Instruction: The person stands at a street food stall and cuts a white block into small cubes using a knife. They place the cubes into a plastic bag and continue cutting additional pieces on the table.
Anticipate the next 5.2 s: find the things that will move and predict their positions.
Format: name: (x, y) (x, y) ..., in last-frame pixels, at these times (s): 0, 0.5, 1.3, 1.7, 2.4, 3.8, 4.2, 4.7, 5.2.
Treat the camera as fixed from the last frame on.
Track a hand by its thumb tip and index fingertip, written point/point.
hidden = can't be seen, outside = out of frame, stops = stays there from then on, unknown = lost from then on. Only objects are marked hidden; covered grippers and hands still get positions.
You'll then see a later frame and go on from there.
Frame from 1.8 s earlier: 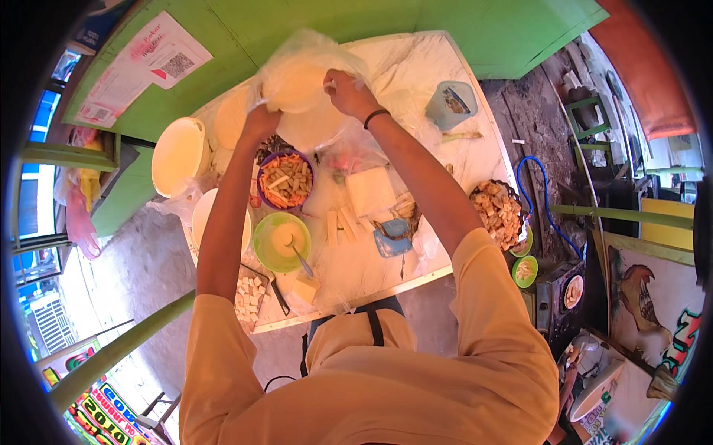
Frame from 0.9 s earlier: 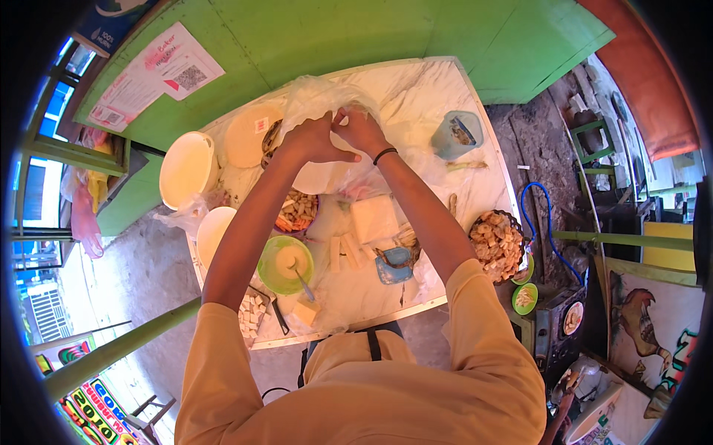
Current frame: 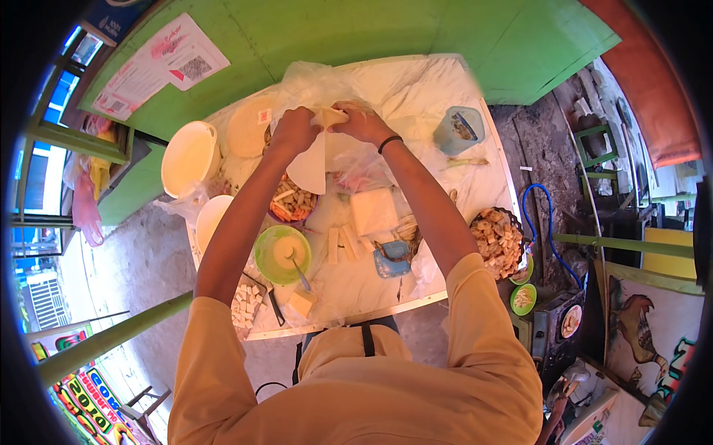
round wrappers in clear plastic bag: (334, 122) (337, 131) (336, 129) (334, 129) (331, 127) (323, 147) (315, 119) (318, 123) (320, 124)
thin round pastry wrapper: (309, 165) (301, 161) (288, 164) (284, 166) (271, 166) (272, 189) (288, 154) (303, 162) (288, 172)
left hand: (320, 128)/(310, 118) (299, 142)/(284, 145) (275, 153)/(266, 156) (266, 155)/(257, 159) (254, 161)/(244, 167) (258, 160)/(265, 148) (272, 139)/(278, 149) (298, 117)/(292, 131) (290, 132)/(286, 136)
right hand: (328, 126)/(333, 110) (339, 122)/(348, 110) (340, 110)/(354, 108) (340, 109)/(352, 109) (339, 106)/(347, 111) (310, 145)/(305, 136) (313, 110)/(312, 106) (299, 117)/(297, 110) (305, 115)/(307, 114)

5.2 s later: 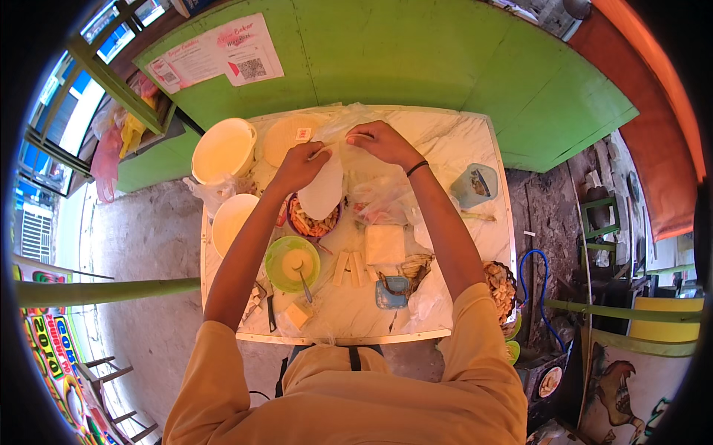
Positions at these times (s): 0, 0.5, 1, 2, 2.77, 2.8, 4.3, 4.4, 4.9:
round wrappers in clear plastic bag: (359, 154) (368, 168) (357, 150) (363, 169) stops
thin round pastry wrapper: (321, 188) (313, 195) (310, 183) (299, 208) (364, 270) (363, 277) (354, 311) stops
left hand: (332, 153)/(326, 156) (334, 164)/(326, 153) (311, 165)/(301, 155) (283, 217)/(280, 198) (321, 267)/(319, 245) (323, 272)/(320, 247) (300, 315)/(283, 306) (284, 313)/(271, 308) (280, 323)/(274, 324)
right hand: (348, 141)/(349, 142) (346, 162)/(346, 151) (368, 142)/(370, 134) (358, 217)/(358, 204) (403, 275)/(387, 258) (404, 276)/(389, 260) (352, 320)/(355, 310) (351, 321)/(354, 310) (311, 337)/(315, 329)

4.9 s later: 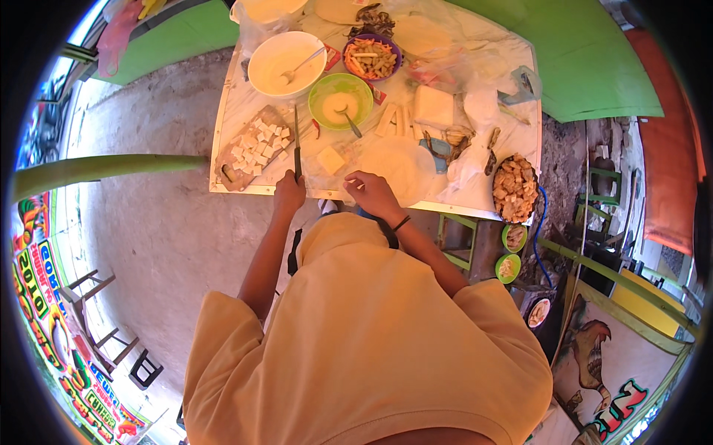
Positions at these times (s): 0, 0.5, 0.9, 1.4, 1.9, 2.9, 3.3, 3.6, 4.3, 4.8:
black-handled knife: (297, 145) (322, 176) (366, 187) (364, 177) (352, 176) (350, 175) (350, 175) (349, 176) (356, 185) (344, 172)
left hand: (302, 177)/(294, 180) (339, 214)/(329, 216) (324, 172)/(312, 163) (338, 173)/(321, 150) (336, 175)/(320, 152) (333, 174)/(317, 151) stops
right hand: (346, 186)/(349, 181) (335, 198)/(344, 203) (369, 199)/(381, 209) (374, 187)/(382, 201) (361, 190)/(368, 204) (358, 188)/(365, 204) (358, 189)/(364, 206) (356, 191)/(361, 204) (363, 199)/(367, 213) (350, 183)/(355, 198)

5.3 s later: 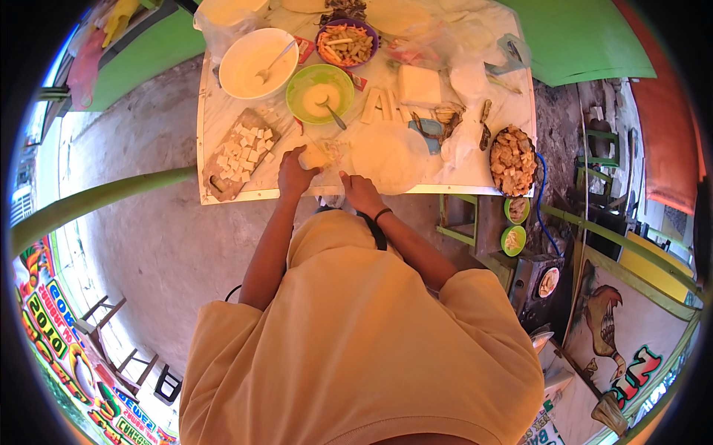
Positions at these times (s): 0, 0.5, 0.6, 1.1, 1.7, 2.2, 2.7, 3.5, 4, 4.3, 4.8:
black-handled knife: (333, 165) (345, 175) (344, 174) (342, 168) (341, 171) (340, 167) (344, 170) (407, 164) (383, 155) (392, 159) (405, 157)
left hand: (319, 171)/(304, 148) (319, 169)/(305, 146) (320, 169)/(306, 145) (318, 169)/(303, 145) (318, 169)/(302, 145) (317, 170)/(301, 146) (315, 169)/(300, 146) (315, 154)/(306, 143) (306, 154)/(301, 147) (306, 151)/(300, 145) (326, 142)/(320, 143)
right hand: (342, 173)/(348, 188) (357, 187)/(364, 201) (355, 184)/(362, 198) (352, 177)/(360, 193) (350, 182)/(356, 192) (348, 178)/(356, 192) (355, 185)/(367, 198) (410, 185)/(421, 193) (390, 176)/(397, 175) (394, 180)/(401, 176) (401, 177)/(407, 179)

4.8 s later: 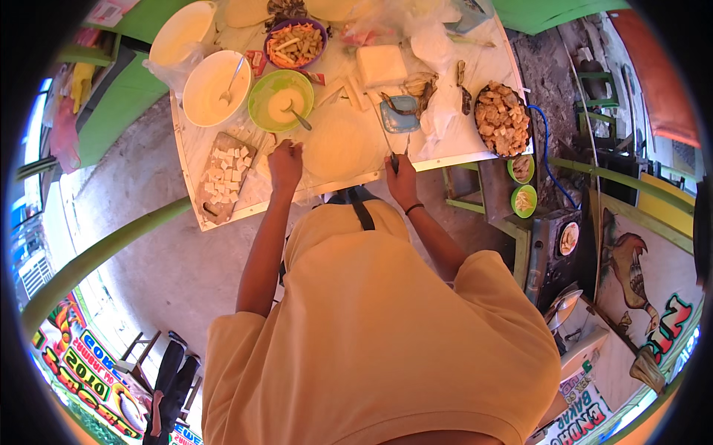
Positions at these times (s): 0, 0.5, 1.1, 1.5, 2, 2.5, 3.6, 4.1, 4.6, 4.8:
black-handled knife: (387, 140) (385, 144) (378, 138) (334, 157) (305, 175) (306, 175) (300, 173) stops
pale cheese block: (264, 166) (264, 166) (264, 166) (264, 169) (256, 172) (249, 177) (261, 171) (267, 170) stops
small cheese slice: (296, 145) (339, 142) stops
left hand: (302, 145)/(296, 147) (327, 151)/(325, 139) (310, 142)/(306, 142) (279, 175)/(258, 161) (287, 174)/(266, 160) stops
right hand: (386, 161)/(393, 161) (384, 165)/(393, 172) (384, 159)/(392, 157) (344, 174)/(357, 175) (309, 183)/(323, 187) (311, 182)/(325, 187) (307, 182)/(321, 186) (310, 186)/(323, 191) (307, 184)/(320, 188) (313, 187)/(326, 192)

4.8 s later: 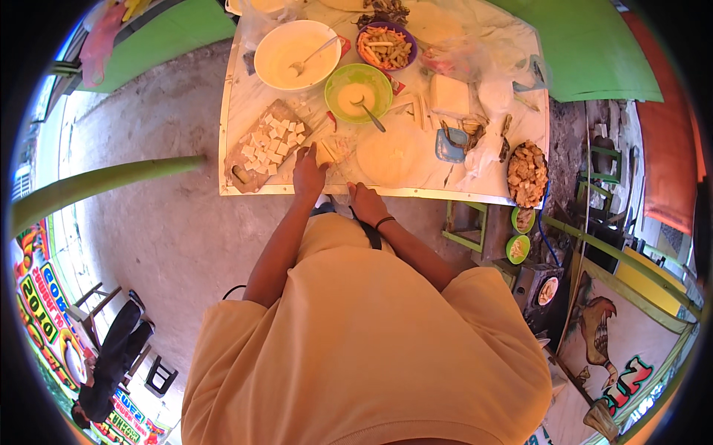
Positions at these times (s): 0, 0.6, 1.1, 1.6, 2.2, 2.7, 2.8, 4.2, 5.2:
black-handled knife: (340, 169) (337, 165) (341, 169) (376, 175) (391, 175) (327, 128) (328, 127) (400, 171) (401, 172)
thick cheese slice: hidden hidden (332, 147) (332, 147) (324, 131) (328, 152) (328, 151) (364, 158) (369, 153)
left hand: (328, 166)/(313, 143) (325, 163)/(311, 140) (324, 163)/(310, 139) (329, 161)/(326, 138) (325, 135)/(318, 133) (323, 150)/(321, 143) (324, 152)/(323, 144) (368, 163)/(365, 160) (375, 166)/(363, 140)
right hand: (350, 186)/(359, 194) (345, 179)/(353, 190) (354, 186)/(359, 196) (385, 194)/(388, 204) (397, 194)/(400, 204) (331, 159)/(339, 156) (334, 159)/(343, 155) (412, 182)/(417, 194) (411, 183)/(413, 194)

